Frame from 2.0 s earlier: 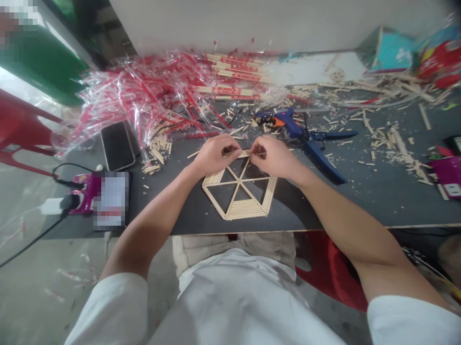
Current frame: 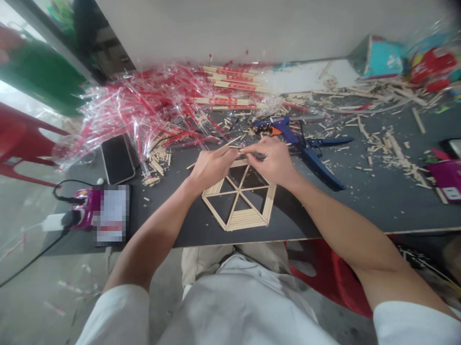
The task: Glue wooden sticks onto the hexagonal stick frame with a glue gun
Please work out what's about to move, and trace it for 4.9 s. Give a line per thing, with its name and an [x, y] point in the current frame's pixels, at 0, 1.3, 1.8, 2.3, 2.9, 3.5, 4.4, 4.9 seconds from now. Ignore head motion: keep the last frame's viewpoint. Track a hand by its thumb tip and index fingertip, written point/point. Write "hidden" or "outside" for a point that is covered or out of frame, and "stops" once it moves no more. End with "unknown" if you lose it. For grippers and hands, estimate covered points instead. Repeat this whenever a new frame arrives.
blue-handled cutters: [315, 158] [322, 154] [355, 141] [317, 110] [261, 142] [256, 148] stops
long wooden stick: [222, 148] [242, 137] [243, 135] [241, 124] [255, 115] [258, 111] [264, 117] [265, 118]
left hand: [234, 156]/[233, 160] [226, 146]/[228, 152] [225, 146]/[227, 152] [223, 144]/[225, 147] [227, 147]/[229, 143] [228, 147]/[230, 140] [235, 150]/[237, 143] [233, 150]/[236, 141]
right hand: [247, 154]/[238, 156] [320, 162]/[320, 150] [343, 152]/[359, 154] [295, 128]/[297, 130] [252, 154]/[257, 154] [247, 158]/[249, 154] [247, 162]/[247, 152] [246, 162]/[247, 149]

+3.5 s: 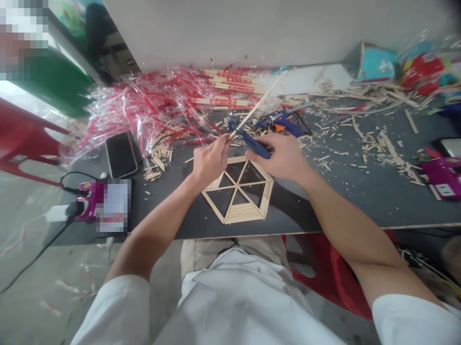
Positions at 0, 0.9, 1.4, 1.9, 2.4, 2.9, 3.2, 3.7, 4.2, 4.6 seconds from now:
blue-handled cutters: [254, 144] [251, 145] [251, 143] [251, 144] [252, 145] [250, 142] [250, 143] [251, 140] [268, 158] [273, 166]
short wooden stick piece: hidden hidden hidden hidden hidden hidden hidden [224, 136] [219, 137] [229, 146]
left hand: [227, 143]/[230, 137] [233, 146]/[236, 140] [231, 146]/[235, 138] [232, 146]/[236, 139] [232, 147]/[236, 138] [231, 143]/[234, 137] [232, 144]/[232, 142] [223, 141]/[225, 141] [218, 137]/[222, 137] [229, 147]/[231, 147]
right hand: [245, 154]/[247, 150] [244, 157]/[245, 148] [244, 157]/[245, 146] [246, 156]/[246, 148] [246, 156]/[246, 148] [242, 150]/[257, 158] [241, 152]/[258, 163] [247, 149]/[265, 161] [250, 163]/[272, 152] [259, 154]/[265, 149]

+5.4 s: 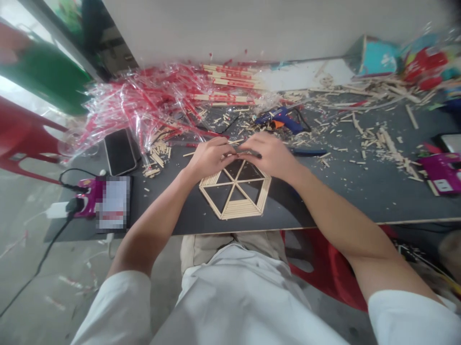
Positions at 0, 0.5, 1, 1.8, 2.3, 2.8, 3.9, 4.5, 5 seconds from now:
left hand: [234, 155]/[233, 156] [227, 145]/[225, 149] [231, 162]/[230, 160] [231, 161]/[230, 164] [231, 161]/[230, 163] [234, 160]/[231, 163] [238, 159]/[233, 163] [238, 158]/[234, 162] [224, 140]/[223, 143]
right hand: [239, 154]/[238, 153] [237, 160]/[234, 163] [237, 160]/[236, 163] [241, 155]/[242, 156] stops

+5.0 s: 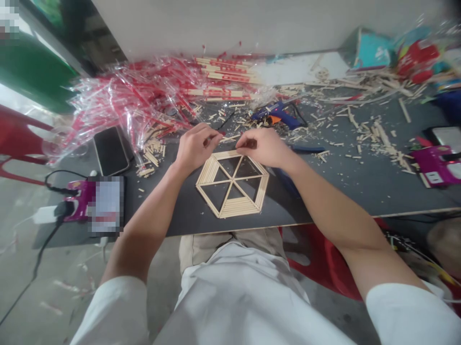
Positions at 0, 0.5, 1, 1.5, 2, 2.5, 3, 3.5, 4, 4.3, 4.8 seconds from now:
left hand: [220, 136]/[219, 139] [223, 142]/[222, 145] [232, 153]/[229, 151] [236, 155]/[232, 155] stops
right hand: [237, 152]/[237, 151] [231, 154]/[230, 160] [251, 137]/[242, 131] [249, 143]/[238, 141] stops

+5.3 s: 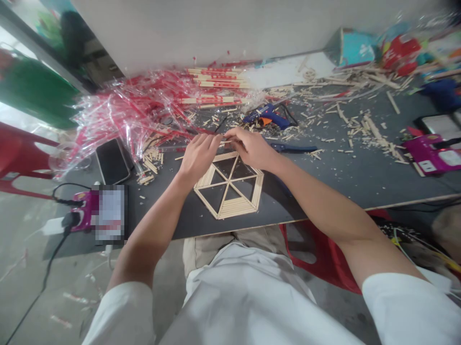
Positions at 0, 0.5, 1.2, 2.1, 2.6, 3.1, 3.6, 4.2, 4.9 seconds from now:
blue hot glue gun: [271, 116] [264, 115] [265, 104] [282, 106] [288, 102] [270, 113] [259, 126] stops
short wooden stick piece: [225, 143] [212, 145] hidden [168, 171] [167, 170] [180, 137] [203, 140] stops
left hand: [218, 144]/[221, 140] [207, 142]/[212, 132] [202, 132]/[206, 148] [205, 144]/[210, 141] [169, 171]/[161, 172] [184, 146]/[183, 147] [204, 142]/[205, 138] stops
right hand: [233, 144]/[220, 140] [263, 122]/[275, 112] [263, 121]/[275, 105] [268, 115]/[281, 113] [272, 114]/[285, 110] [266, 127]/[272, 116] [264, 137]/[264, 132] [260, 136]/[262, 130] [260, 135]/[260, 127]

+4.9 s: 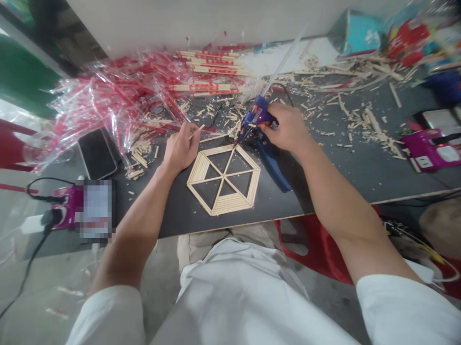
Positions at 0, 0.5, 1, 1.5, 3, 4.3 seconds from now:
blue hot glue gun: [256, 117] [259, 115] [264, 114] stops
short wooden stick piece: [197, 132] [197, 131] [197, 132] [198, 133] [210, 137] [206, 135]
left hand: [198, 134]/[199, 130] [197, 134]/[199, 130] [198, 134]/[197, 131] [199, 134]/[199, 132] [209, 141]/[210, 138] [207, 137]/[207, 130]
right hand: [257, 127]/[258, 118] [261, 125]/[259, 114] [261, 118]/[261, 107] [239, 161]/[232, 152] [253, 132]/[250, 137] [261, 127]/[257, 135]

